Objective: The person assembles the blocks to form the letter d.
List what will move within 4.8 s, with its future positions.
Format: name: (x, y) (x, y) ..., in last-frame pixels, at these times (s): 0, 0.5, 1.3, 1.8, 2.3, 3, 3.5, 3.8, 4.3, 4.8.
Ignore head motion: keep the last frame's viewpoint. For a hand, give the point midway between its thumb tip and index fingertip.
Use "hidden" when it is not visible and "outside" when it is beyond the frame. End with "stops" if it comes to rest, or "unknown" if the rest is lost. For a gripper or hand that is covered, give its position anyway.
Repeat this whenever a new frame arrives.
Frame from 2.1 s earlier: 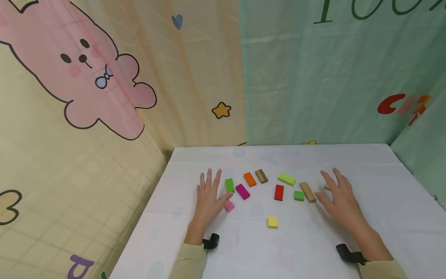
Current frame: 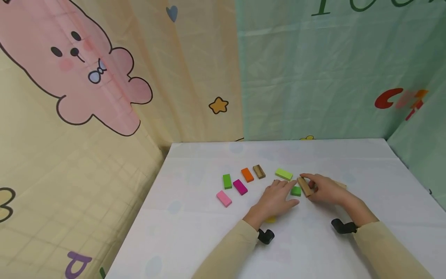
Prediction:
long plain wooden block: (305, 187) (305, 189) (306, 192) (298, 198) (292, 202) stops
left hand: (298, 192) (299, 195) (296, 195) (293, 199) (289, 206) stops
right hand: (303, 189) (304, 192) (305, 196) (297, 201) (290, 204) (287, 204) (288, 203) (291, 201) (309, 186) (327, 178)

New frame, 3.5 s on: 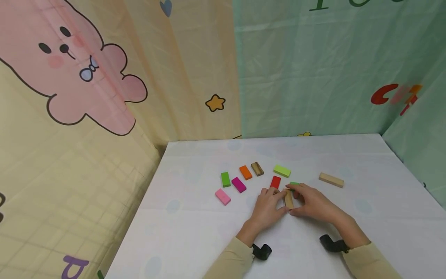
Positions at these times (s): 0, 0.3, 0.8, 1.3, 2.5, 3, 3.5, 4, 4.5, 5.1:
long plain wooden block: (331, 180) (331, 180) (331, 180) (331, 180) (328, 182) (328, 182) (326, 182) (326, 183) (323, 182) (314, 181)
right hand: (287, 201) (291, 198) (308, 182) (325, 174) (333, 179) (331, 181) (328, 180) (328, 178) (324, 178) (315, 178)

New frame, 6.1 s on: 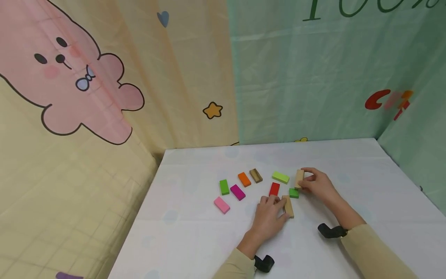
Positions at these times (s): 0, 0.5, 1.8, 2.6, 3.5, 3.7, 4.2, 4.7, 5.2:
long plain wooden block: (299, 180) (292, 181) (285, 186) stops
lime green rectangular block: (280, 177) (280, 177) (273, 177) stops
right hand: (300, 176) (293, 178) (284, 182) (284, 183) (282, 184) (283, 182) (281, 171) (272, 171) (270, 174)

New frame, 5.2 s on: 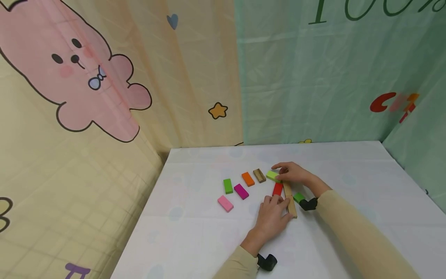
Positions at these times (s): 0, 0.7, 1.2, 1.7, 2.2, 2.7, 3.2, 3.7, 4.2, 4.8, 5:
lime green rectangular block: (274, 177) (273, 176) (273, 177) (273, 178) (275, 177) (277, 171) (278, 168) (282, 170) stops
right hand: (273, 174) (273, 176) (273, 178) (272, 176) (272, 171) (274, 167) (276, 165) (280, 166) (282, 168) stops

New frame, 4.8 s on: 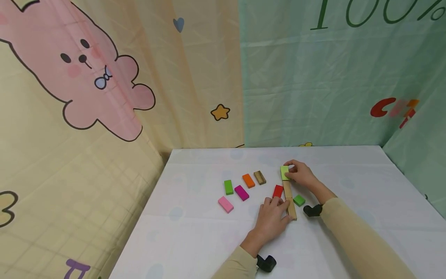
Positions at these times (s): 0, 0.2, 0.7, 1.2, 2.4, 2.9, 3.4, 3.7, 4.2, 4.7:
right hand: (284, 170) (284, 170) (284, 172) (284, 173) (284, 171) (280, 177) (275, 189) (275, 191) (271, 193) (270, 191)

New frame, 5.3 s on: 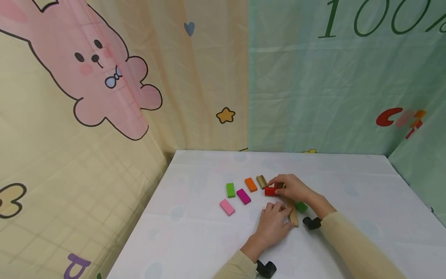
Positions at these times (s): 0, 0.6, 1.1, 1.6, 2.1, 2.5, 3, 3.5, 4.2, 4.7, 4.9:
red rectangular block: (272, 191) (273, 185) (275, 180) (279, 174) (283, 170) (288, 167) (288, 166) (287, 167) (287, 169) stops
right hand: (271, 189) (271, 183) (273, 178) (278, 172) (283, 168) (289, 165) (290, 164) (288, 165) (287, 168) stops

